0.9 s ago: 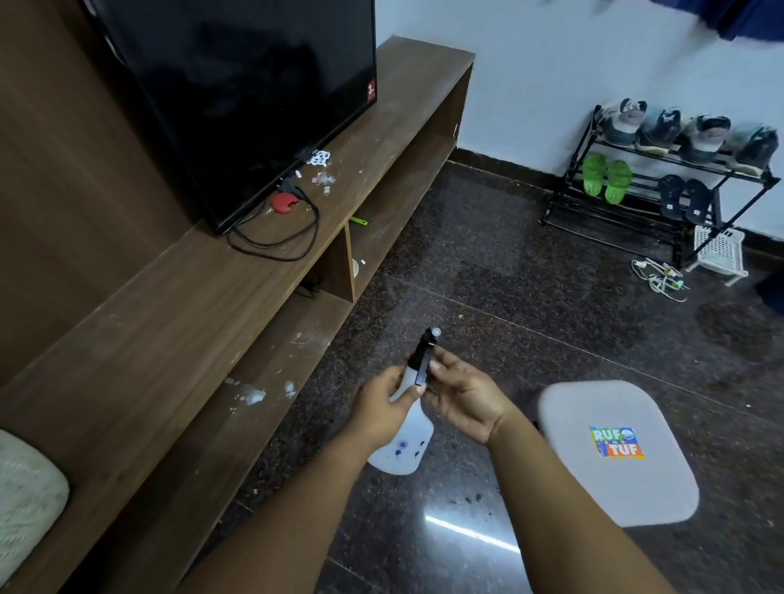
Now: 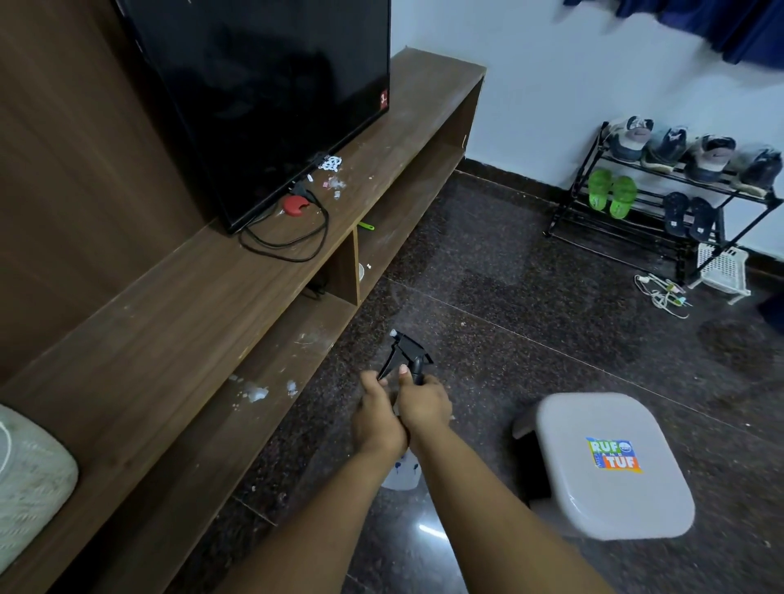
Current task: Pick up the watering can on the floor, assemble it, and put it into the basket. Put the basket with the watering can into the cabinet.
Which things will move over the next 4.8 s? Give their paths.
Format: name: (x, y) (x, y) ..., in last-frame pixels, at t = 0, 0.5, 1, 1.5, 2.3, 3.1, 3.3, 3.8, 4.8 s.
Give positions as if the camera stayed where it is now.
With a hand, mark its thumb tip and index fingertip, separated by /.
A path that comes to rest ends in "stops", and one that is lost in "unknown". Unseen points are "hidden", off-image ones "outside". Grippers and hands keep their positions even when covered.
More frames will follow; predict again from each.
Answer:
white spray bottle with black trigger: (402, 435) (306, 437) outside outside outside outside outside outside outside
cream plastic basket: (27, 484) (27, 484) (27, 484) (27, 484) (27, 484) (27, 484) (27, 484) outside outside
left hand: (396, 386)/(380, 378) (297, 385)/(283, 375) outside outside outside outside outside outside outside
right hand: (405, 366)/(409, 381) (270, 369)/(285, 379) outside outside outside outside outside outside outside

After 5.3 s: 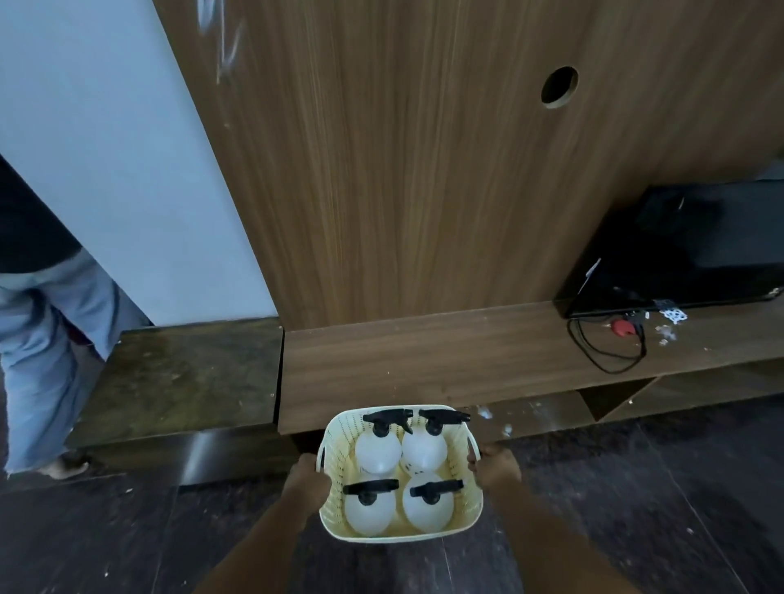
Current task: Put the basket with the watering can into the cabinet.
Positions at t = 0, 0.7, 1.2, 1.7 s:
white spray bottle with black trigger: (429, 502) (422, 486) (403, 440) (400, 422)
cream plastic basket: (399, 474) (401, 466) (388, 434) (385, 425)
left hand: (324, 479)/(326, 478) (350, 479)/(342, 466) (346, 433)/(339, 423) (347, 413)/(343, 411)
right hand: (474, 468)/(467, 470) (453, 457)/(451, 455) (429, 424)/(434, 417) (424, 408)/(425, 408)

